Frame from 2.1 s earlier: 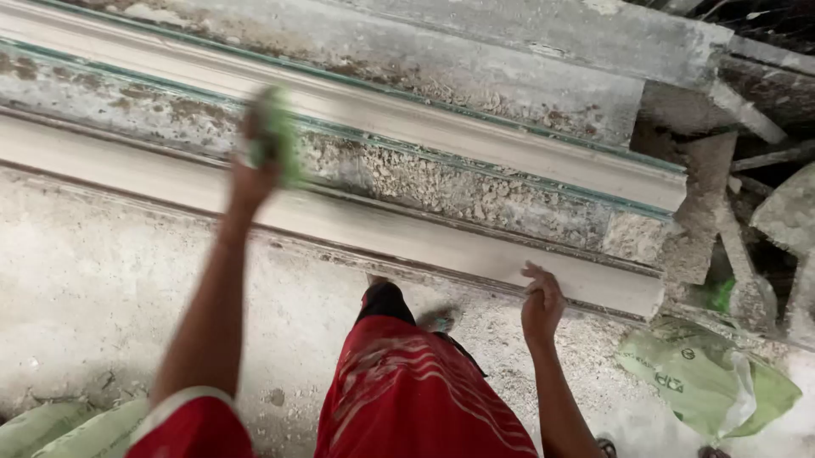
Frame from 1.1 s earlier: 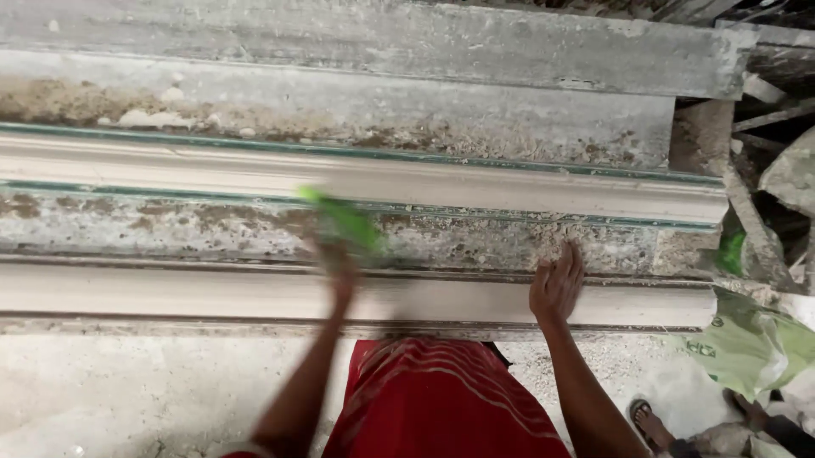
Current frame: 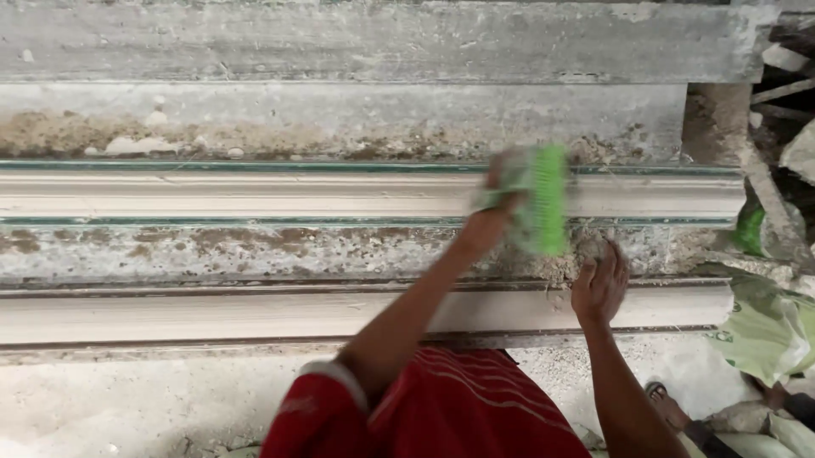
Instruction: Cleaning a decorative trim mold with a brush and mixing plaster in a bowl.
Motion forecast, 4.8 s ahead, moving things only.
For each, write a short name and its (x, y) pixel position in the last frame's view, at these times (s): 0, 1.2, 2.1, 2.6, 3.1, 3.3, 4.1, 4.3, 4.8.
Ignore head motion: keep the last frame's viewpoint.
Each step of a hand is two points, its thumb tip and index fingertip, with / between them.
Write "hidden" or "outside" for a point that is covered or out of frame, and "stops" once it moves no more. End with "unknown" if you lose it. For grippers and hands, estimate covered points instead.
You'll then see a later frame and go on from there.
green hand brush: (535, 200) (430, 236) (718, 325) (381, 400) (686, 393) (566, 367) (739, 372) (645, 314) (579, 270)
left hand: (525, 194)/(506, 143) (417, 262)/(384, 237) (699, 312)/(675, 276) (388, 407)/(343, 405) (678, 404)/(665, 356) (560, 385)/(529, 353) (732, 386)/(695, 350) (648, 326)/(619, 306) (590, 278)/(555, 264)
right hand: (592, 257)/(605, 239) (672, 263)/(678, 253) (732, 270)/(692, 271) (716, 358)/(703, 346) (694, 351)/(661, 343) (701, 349)/(685, 344) (765, 301)/(732, 291) (767, 302)/(730, 290) (783, 290)/(757, 277)

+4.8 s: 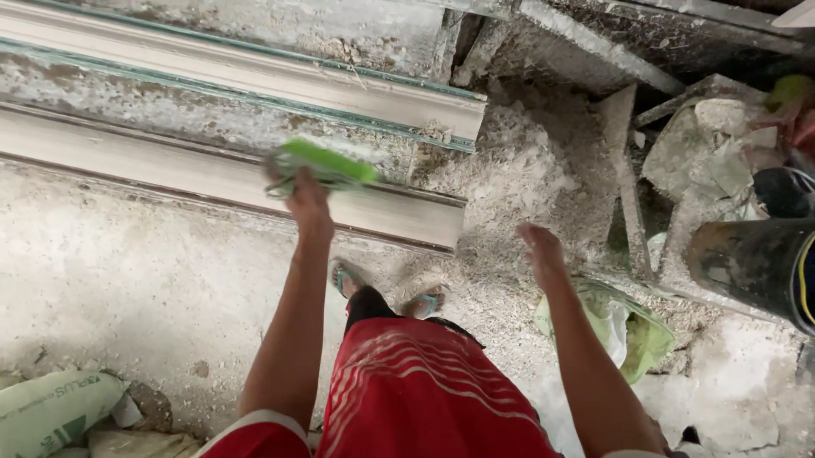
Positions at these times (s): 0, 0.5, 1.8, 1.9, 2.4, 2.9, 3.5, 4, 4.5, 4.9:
green hand brush: (321, 168) (391, 172) (447, 116) (404, 91) (321, 49) outside (410, 7) (385, 104) (231, 64) (451, 157)
left hand: (318, 170)/(306, 163) (366, 165)/(365, 141) (444, 124)/(443, 79) (391, 87)/(390, 54) (320, 46)/(302, 25) outside (404, 4)/outside (383, 110)/(373, 91) (230, 70)/(229, 60) (447, 141)/(440, 105)
right hand: (527, 224)/(527, 222) (499, 206)/(501, 210) (469, 127)/(487, 121) (484, 129)/(498, 132) (488, 115)/(497, 121) (477, 95)/(492, 94) (487, 118)/(500, 112) (498, 117)/(506, 129) (488, 166)/(486, 181) (484, 188)/(472, 189)

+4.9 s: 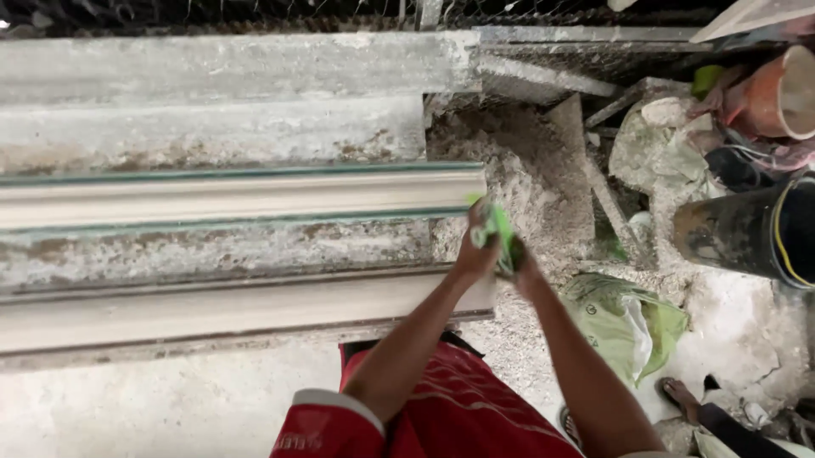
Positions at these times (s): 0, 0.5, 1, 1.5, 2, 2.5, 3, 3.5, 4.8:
green hand brush: (494, 234) (325, 259) (345, 267) (340, 260) (336, 249) (317, 348) (239, 384) outside outside
left hand: (487, 221)/(466, 187) (297, 263)/(274, 254) (334, 276)/(310, 249) (322, 267)/(299, 239) (327, 254)/(303, 223) (296, 348)/(298, 328) (223, 408)/(222, 391) outside outside
right hand: (515, 238)/(499, 239) (518, 261)/(513, 257) (436, 247)/(443, 236) (429, 241)/(439, 242) (450, 229)/(453, 236) (404, 256)/(409, 249) (325, 318)/(324, 322) (93, 403)/(102, 384) outside

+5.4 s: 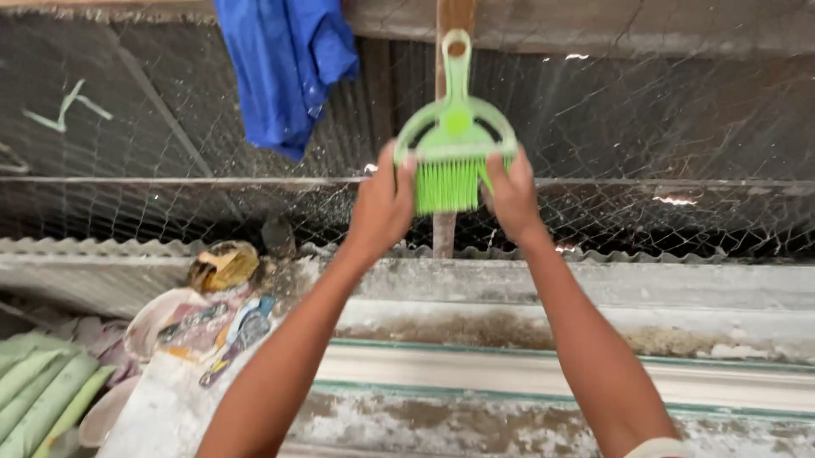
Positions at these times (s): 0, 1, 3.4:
left hand: (408, 165)/(401, 143) (279, 455)/(279, 428) outside/(299, 427)
right hand: (492, 156)/(489, 144) outside (496, 452)/outside

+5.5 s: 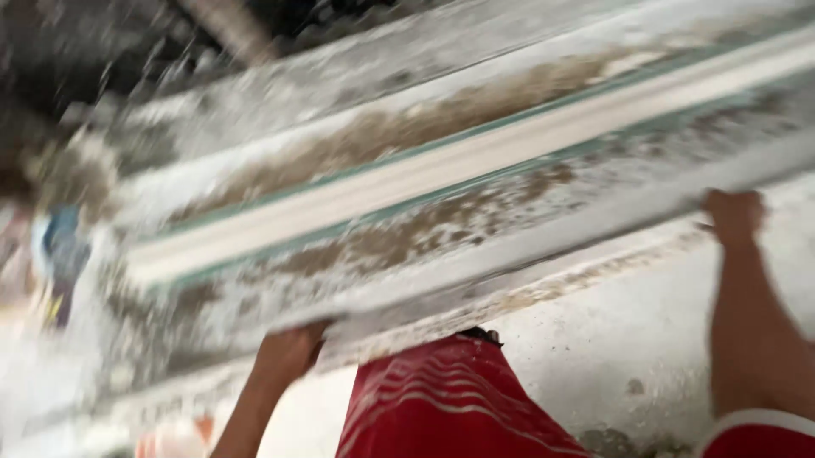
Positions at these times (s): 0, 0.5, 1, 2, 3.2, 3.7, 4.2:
long brown-edged trim mold: (522, 261) (478, 317) (468, 308) (799, 166) stops
long teal-edged trim mold: (490, 155) (490, 155) (490, 155) (442, 171) (447, 177) (435, 191) (512, 169)

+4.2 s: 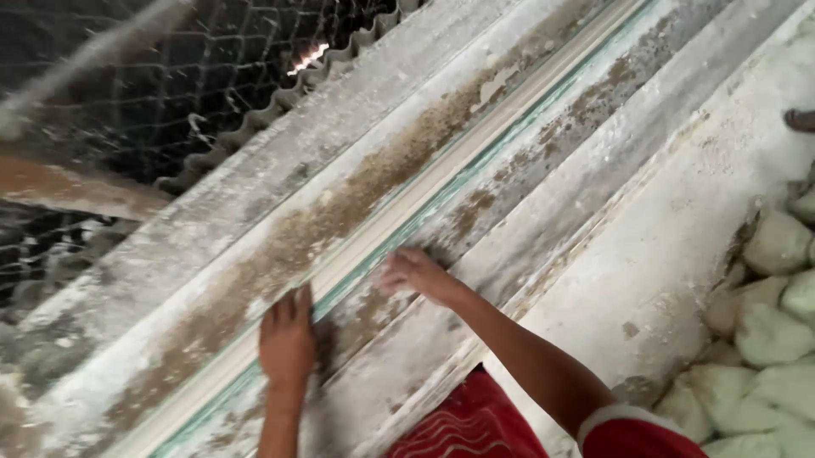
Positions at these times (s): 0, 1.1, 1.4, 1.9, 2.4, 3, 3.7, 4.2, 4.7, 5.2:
long brown-edged trim mold: (560, 210) (560, 210) (560, 210) (560, 210) (560, 210) (560, 210) (560, 210) outside (278, 456) outside
long teal-edged trim mold: (446, 176) (549, 82) (531, 92) (523, 105) (543, 80) (147, 439) stops
right hand: (397, 254)/(393, 259) (531, 100)/(537, 111) (523, 95)/(528, 111) (501, 86)/(515, 92) (502, 91)/(500, 111) (377, 297)/(388, 304) outside outside outside outside

